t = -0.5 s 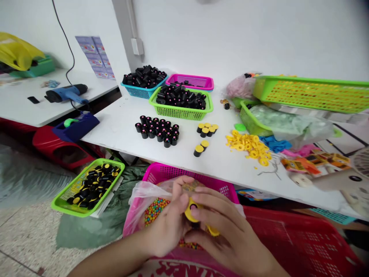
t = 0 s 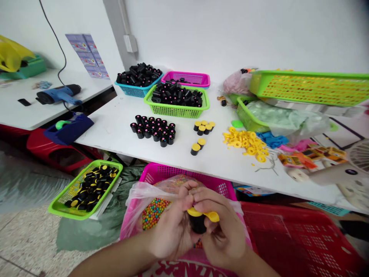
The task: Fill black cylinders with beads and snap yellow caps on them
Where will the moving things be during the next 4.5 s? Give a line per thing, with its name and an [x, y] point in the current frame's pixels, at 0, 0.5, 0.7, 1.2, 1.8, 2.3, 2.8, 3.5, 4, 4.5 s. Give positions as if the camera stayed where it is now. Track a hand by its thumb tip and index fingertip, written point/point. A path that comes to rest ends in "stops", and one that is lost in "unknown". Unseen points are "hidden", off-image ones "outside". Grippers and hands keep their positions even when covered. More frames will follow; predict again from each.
black cylinder: [197, 223] [198, 203] [197, 186] [192, 152] stops
yellow cap: [196, 212] [204, 207] [203, 188] [193, 148] stops
black cylinder: hidden hidden hidden hidden [165, 149] [177, 201] [185, 219] [197, 229] [198, 233] [209, 225]
yellow cap: hidden hidden hidden hidden [218, 150] [187, 201] [191, 217] [194, 211] [199, 215] [205, 210]
left hand: [194, 194]/[196, 188] [200, 217]/[210, 200] [198, 196]/[200, 181] [198, 161]/[191, 143] [167, 151]/[160, 136] [183, 211]/[185, 198] [182, 201]/[195, 197] [192, 193]/[206, 215] [183, 197]/[200, 190] [206, 220]/[206, 191]
right hand: [204, 224]/[197, 208] [205, 216]/[189, 196] [206, 195]/[199, 175] [231, 143]/[228, 141] [222, 156]/[223, 151] [193, 216]/[185, 211] [195, 227]/[189, 223] [203, 229]/[199, 209] [196, 219]/[200, 190] [211, 221]/[206, 204]

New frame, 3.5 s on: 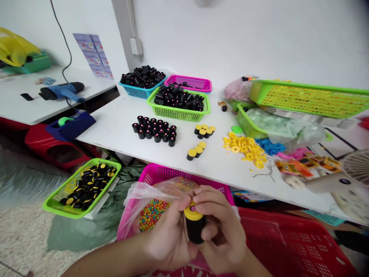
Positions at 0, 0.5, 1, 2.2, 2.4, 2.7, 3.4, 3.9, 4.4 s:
black cylinder: [195, 229] [197, 233] [212, 225] [191, 153] stops
yellow cap: [194, 212] [198, 216] [208, 211] [193, 148] stops
black cylinder: hidden hidden hidden [166, 139] [171, 148] [189, 189] [195, 233] [199, 234] [208, 234]
yellow cap: hidden hidden hidden [243, 158] [233, 168] [203, 192] [194, 219] [196, 218] [206, 217]
left hand: [192, 194]/[205, 216] [183, 198]/[199, 192] [205, 222]/[205, 193] [171, 143]/[171, 140] [172, 152]/[172, 150] [190, 203]/[192, 198] [187, 199]/[199, 200] [193, 203]/[200, 207] [206, 226]/[214, 193]
right hand: [201, 231]/[199, 210] [195, 220]/[200, 192] [209, 223]/[205, 205] [245, 159]/[247, 156] [240, 166]/[240, 166] [212, 191]/[207, 188] [188, 271]/[194, 210] [204, 228]/[199, 208] [210, 231]/[203, 214]

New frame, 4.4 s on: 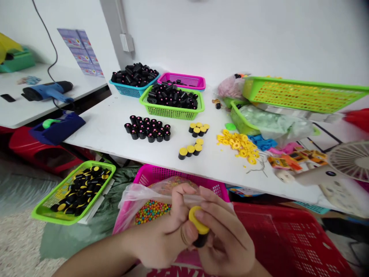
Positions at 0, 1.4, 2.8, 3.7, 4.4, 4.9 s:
black cylinder: [199, 237] [182, 154] stops
yellow cap: [198, 219] [183, 149] stops
black cylinder: hidden hidden [184, 230] [195, 248] [214, 220] [185, 169]
yellow cap: hidden [228, 156] [184, 218] [193, 228] [212, 205] [188, 162]
left hand: [198, 229]/[206, 194] [179, 153]/[174, 137] [184, 208]/[186, 188] [184, 223]/[194, 204] [200, 210]/[217, 211] [181, 173]/[176, 160]
right hand: [204, 231]/[195, 215] [233, 160]/[231, 153] [185, 230]/[191, 210] [194, 230]/[195, 207] [203, 218]/[208, 206] [215, 172]/[211, 161]

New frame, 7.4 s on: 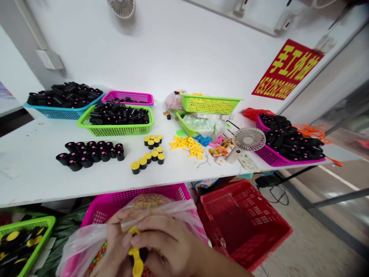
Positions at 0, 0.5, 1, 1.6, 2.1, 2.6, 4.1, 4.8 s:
black cylinder: [142, 252] [142, 266] [140, 241] [120, 178] [130, 169] stops
yellow cap: [134, 245] [132, 253] [138, 231] [121, 173] [130, 165] stops
black cylinder: hidden hidden hidden hidden [102, 155] [111, 173] [131, 249] [121, 190]
yellow cap: hidden hidden hidden hidden [193, 146] [161, 186] [130, 240] [121, 184]
right hand: [143, 257]/[130, 242] [149, 255]/[135, 249] [144, 256]/[128, 229] [186, 153]/[181, 153] [193, 147]/[191, 146] [167, 185]/[167, 186] [140, 260]/[138, 227] [196, 158]/[190, 156]

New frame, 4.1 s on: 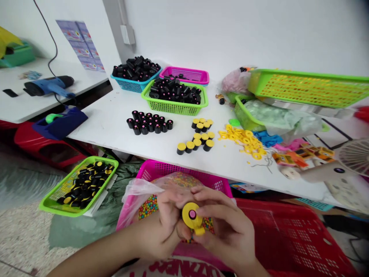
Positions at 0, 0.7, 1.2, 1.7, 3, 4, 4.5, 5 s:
black cylinder: [189, 222] [171, 161] [177, 147] stops
yellow cap: [192, 215] [172, 157] [178, 142] stops
black cylinder: hidden hidden hidden [133, 129] [178, 228] [189, 218] [164, 155] [171, 150]
yellow cap: hidden [253, 150] [265, 151] [246, 162] [182, 215] [191, 215] [165, 150] [172, 145]
left hand: [191, 226]/[195, 204] [176, 164]/[162, 143] [165, 141]/[161, 128] [140, 131]/[133, 127] [173, 201]/[176, 191] [187, 220]/[191, 239] [167, 154]/[161, 136] [150, 137]/[146, 123]
right hand: [194, 234]/[198, 207] [255, 157]/[247, 152] [265, 155]/[264, 151] [253, 171]/[249, 162] [192, 227]/[183, 219] [186, 226]/[176, 220] [244, 141]/[241, 136] [247, 137]/[242, 140]

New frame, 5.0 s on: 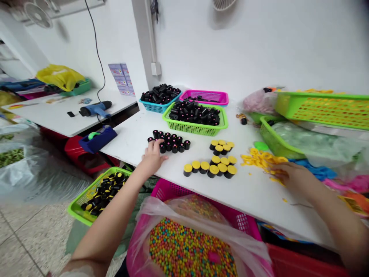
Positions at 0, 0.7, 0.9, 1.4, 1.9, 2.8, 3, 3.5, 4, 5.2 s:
black cylinder: [161, 148] [181, 205] [189, 247] [189, 263] outside outside outside [220, 266] [179, 175] [179, 178]
yellow cap: [272, 167] [231, 203] [199, 245] [196, 264] [200, 261] [205, 267] [207, 267] [219, 249] [179, 170] [180, 173]
yellow cap: hidden hidden hidden hidden hidden hidden hidden hidden [248, 156] [184, 235]
left hand: [167, 157]/[165, 143] [184, 216]/[185, 199] [200, 263]/[200, 232] [195, 268]/[204, 248] [196, 237]/[200, 234] [195, 275]/[209, 255] [200, 264]/[212, 249] [209, 259]/[215, 232] [181, 173]/[174, 168] [178, 249]/[179, 221]
right hand: [280, 166]/[272, 169] [242, 209]/[235, 199] [223, 268]/[202, 255] outside/[201, 275] outside/[200, 260] [226, 271]/[226, 252] outside/[208, 257] [218, 264]/[211, 248] [251, 160]/[246, 157] [190, 227]/[185, 224]

